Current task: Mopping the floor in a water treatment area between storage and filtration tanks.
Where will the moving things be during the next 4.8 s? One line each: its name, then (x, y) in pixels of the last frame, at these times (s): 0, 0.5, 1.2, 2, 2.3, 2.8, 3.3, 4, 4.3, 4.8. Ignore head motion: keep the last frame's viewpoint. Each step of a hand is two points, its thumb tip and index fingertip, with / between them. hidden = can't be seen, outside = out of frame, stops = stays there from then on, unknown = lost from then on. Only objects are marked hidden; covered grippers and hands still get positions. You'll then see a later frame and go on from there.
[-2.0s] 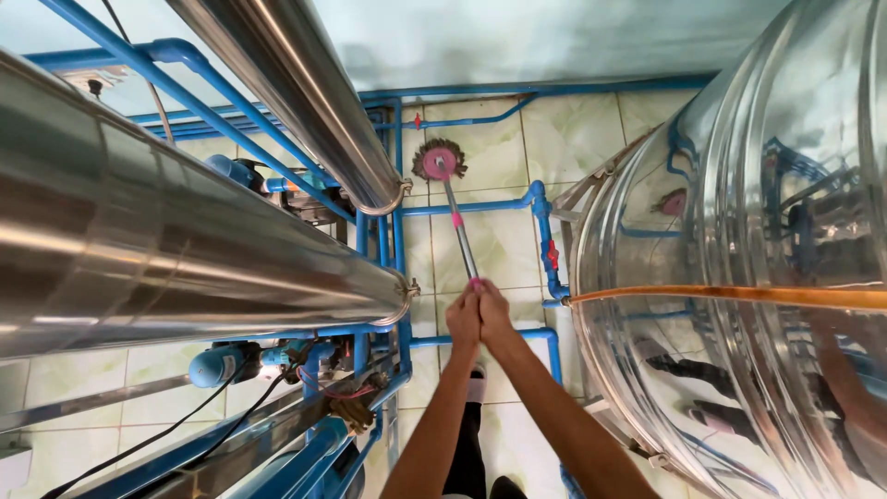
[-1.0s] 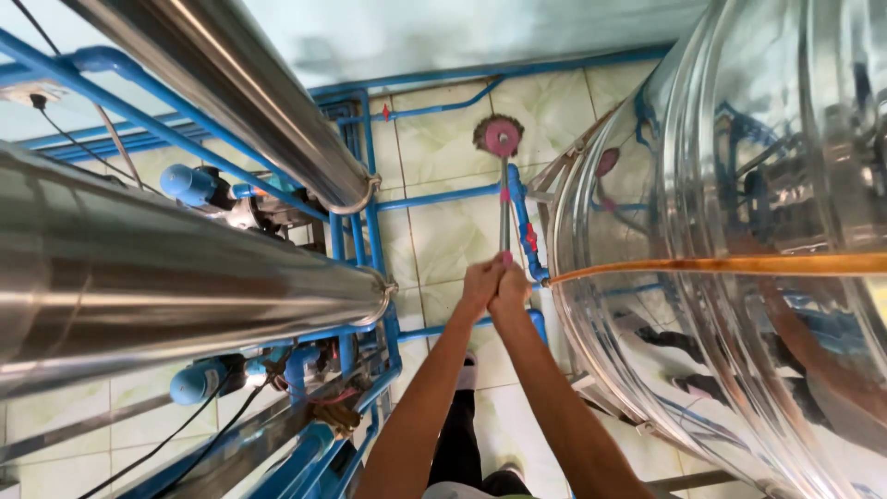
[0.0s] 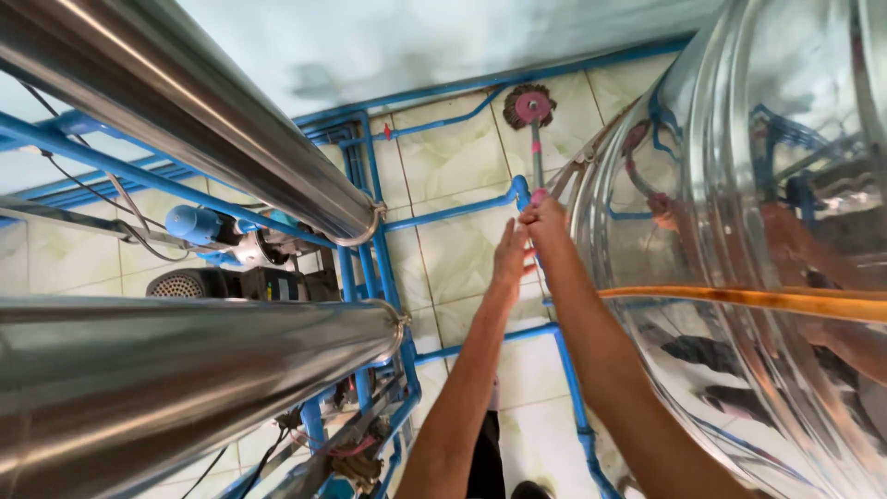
pink spin mop with metal handle: (536, 147) (526, 181) (538, 216) (482, 213) (456, 267) (473, 284) (470, 350) outside (445, 483) outside
left hand: (521, 226)/(512, 218) (532, 243)/(531, 236) (532, 271)/(531, 260) (469, 288)/(483, 290) (473, 345)/(470, 328) (492, 340)/(487, 325) (519, 414)/(517, 409) outside outside outside
right hand: (537, 197)/(540, 201) (540, 237)/(533, 235) (541, 260)/(539, 263) (485, 273)/(480, 276) (479, 344)/(473, 334) (492, 349)/(489, 352) (522, 429)/(523, 431) outside outside outside

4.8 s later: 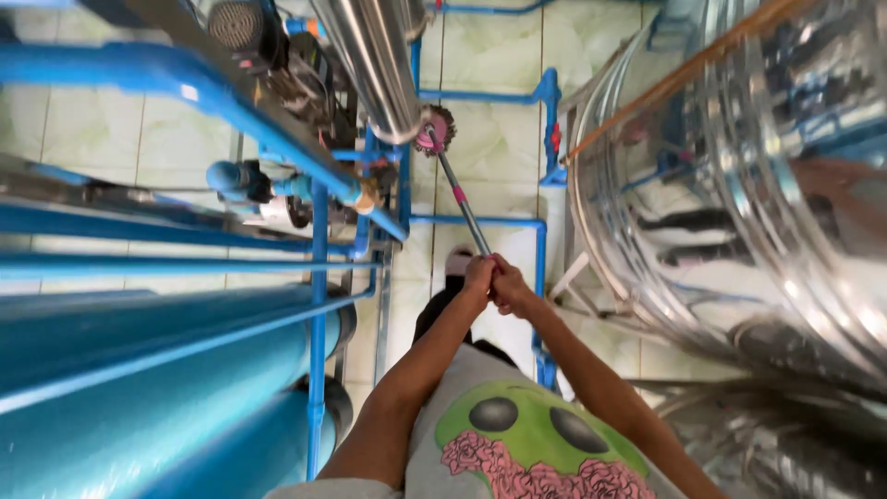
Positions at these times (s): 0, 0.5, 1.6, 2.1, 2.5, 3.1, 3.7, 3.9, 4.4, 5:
pink spin mop with metal handle: (459, 195) (460, 268) (542, 228) (531, 224) (517, 235) (499, 250) (485, 236) (481, 265) (479, 322) (474, 363)
left hand: (494, 257)/(495, 262) (509, 306)/(510, 313) (534, 273)/(524, 288) (517, 281)/(514, 296) (507, 293)/(500, 309) (512, 320)/(518, 337) (495, 284)/(497, 292) (484, 336)/(484, 341) (488, 416)/(479, 412) (467, 494)/(462, 478)
right hand: (494, 267)/(483, 255) (510, 318)/(514, 317) (520, 287)/(526, 281) (512, 285)/(512, 280) (499, 303)/(501, 295) (513, 335)/(513, 317) (496, 302)/(483, 295) (510, 317)/(505, 315) (476, 347)/(473, 355) (457, 389)/(455, 399)

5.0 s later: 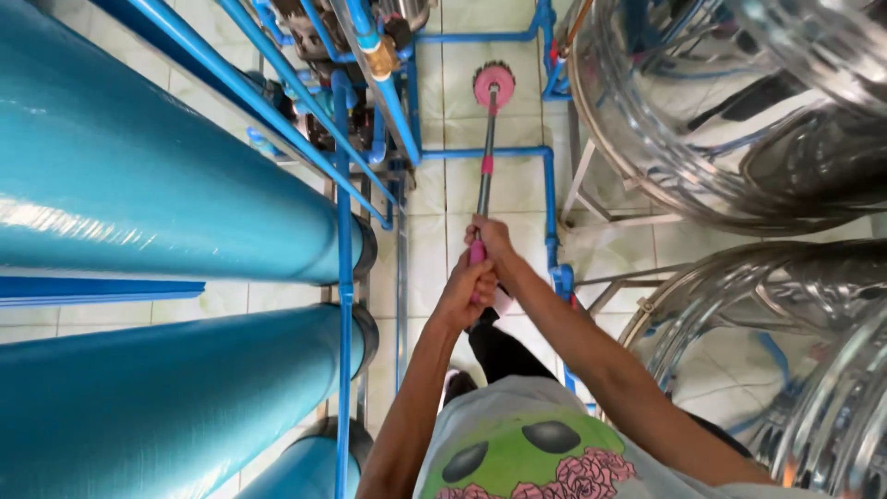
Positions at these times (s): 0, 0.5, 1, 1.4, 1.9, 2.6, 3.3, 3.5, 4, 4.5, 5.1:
pink spin mop with metal handle: (488, 165) (496, 299) (520, 250) (484, 252) (448, 297) (447, 284) (461, 285) (465, 329) (488, 290) (507, 319) (524, 288)
left hand: (492, 265)/(486, 257) (490, 367)/(481, 372) (532, 304)/(526, 311) (483, 320)/(477, 326) (469, 371)/(469, 377) (463, 344)/(464, 353) (472, 340)/(469, 346) (477, 405)/(475, 412) (489, 352)/(484, 357) (513, 392)/(511, 405) (518, 351)/(512, 361)
right hand: (474, 216)/(472, 225) (473, 335)/(469, 344) (514, 282)/(513, 295) (475, 296)/(472, 299) (453, 347)/(454, 351) (450, 325)/(451, 325) (461, 322)/(462, 321) (463, 377)/(466, 366) (480, 330)/(486, 316) (496, 364)/(498, 356) (508, 329)/(512, 316)

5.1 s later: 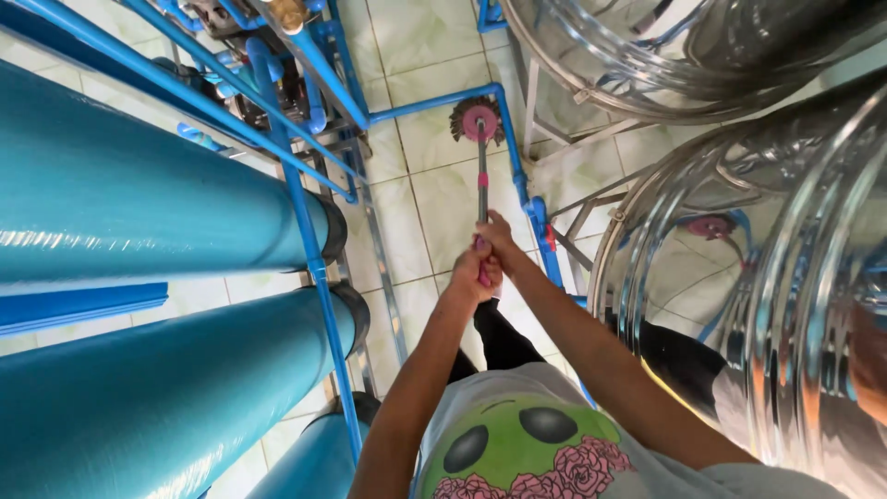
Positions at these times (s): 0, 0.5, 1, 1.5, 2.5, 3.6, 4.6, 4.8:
pink spin mop with metal handle: (482, 180) (508, 237) (506, 202) (520, 257) (513, 261) (450, 164) (448, 219) (431, 195)
left hand: (490, 242)/(486, 253) (524, 305)/(521, 309) (519, 258)/(517, 281) (564, 312)/(556, 287) (550, 309)/(535, 289) (486, 219)/(483, 221) (495, 259)/(504, 265) (473, 234)/(482, 243)
right hand: (477, 226)/(479, 214) (507, 280)/(510, 269) (513, 240)/(514, 241) (565, 325)/(565, 337) (562, 321)/(560, 318) (484, 204)/(484, 213) (505, 260)/(499, 254) (483, 235)/(478, 228)

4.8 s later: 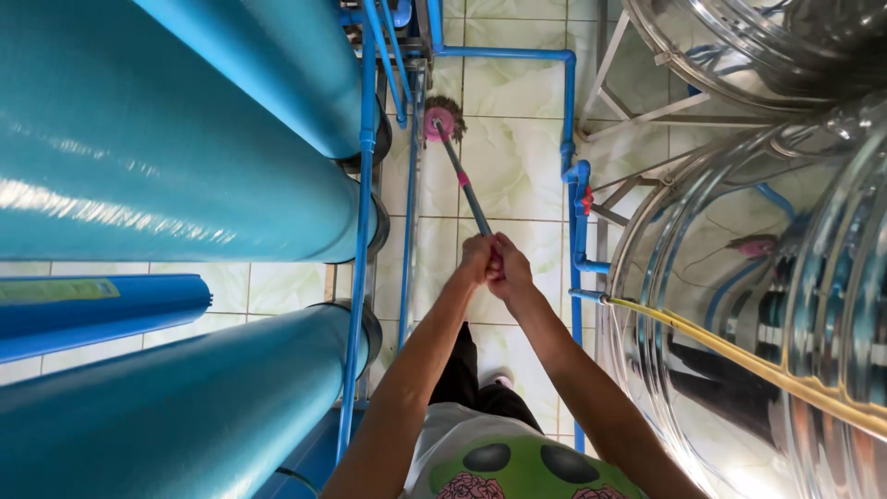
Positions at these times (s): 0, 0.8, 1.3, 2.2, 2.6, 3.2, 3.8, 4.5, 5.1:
pink spin mop with metal handle: (463, 179) (445, 175) (435, 129) (454, 150) (478, 153) (495, 147) (502, 133) (520, 115) (519, 142)
left hand: (489, 234)/(494, 246) (477, 235)/(466, 225) (462, 174)/(461, 180) (464, 184)/(469, 201) (495, 202)/(498, 208) (508, 189)/(507, 189) (520, 188)/(511, 181) (522, 174)/(518, 167) (520, 195)/(514, 187)
right hand: (498, 241)/(496, 231) (480, 239)/(476, 228) (461, 176)/(459, 172) (465, 189)/(468, 190) (495, 205)/(492, 208) (507, 196)/(506, 195) (521, 193)/(522, 195) (524, 171)/(521, 174) (517, 196)/(516, 196)

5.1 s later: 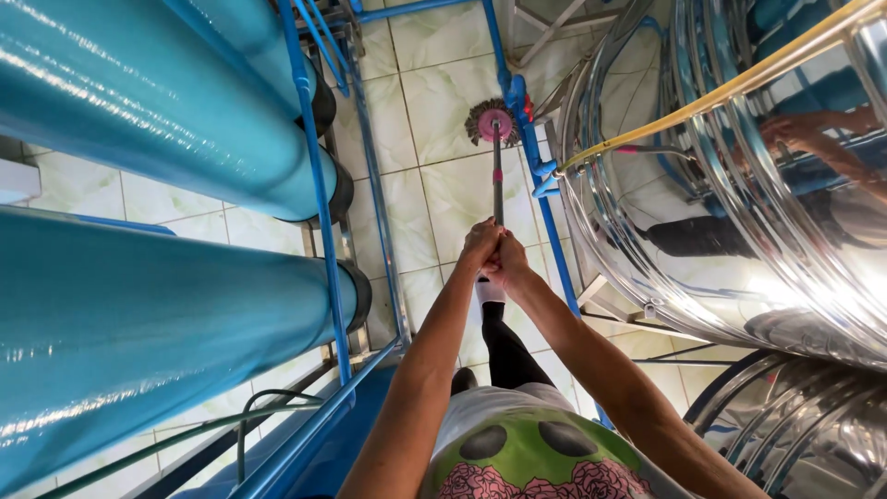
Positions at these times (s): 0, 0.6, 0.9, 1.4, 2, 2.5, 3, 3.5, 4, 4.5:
pink spin mop with metal handle: (498, 176) (438, 208) (415, 164) (409, 201) (400, 183) (400, 180) (426, 227) (419, 235) (419, 218) (437, 256)
left hand: (502, 226)/(495, 216) (456, 269)/(449, 256) (439, 214)/(431, 204) (442, 252)/(438, 241) (434, 227)/(433, 217) (434, 206)/(436, 218) (459, 265)/(461, 278) (456, 277)/(453, 273) (455, 260)/(460, 265) (473, 295)/(478, 305)
right hand: (499, 231)/(498, 234) (453, 276)/(446, 272) (438, 216)/(432, 218) (446, 253)/(447, 257) (435, 226)/(441, 236) (432, 206)/(436, 214) (459, 277)/(456, 273) (461, 285)/(462, 285) (455, 269)/(455, 269) (473, 310)/(473, 309)

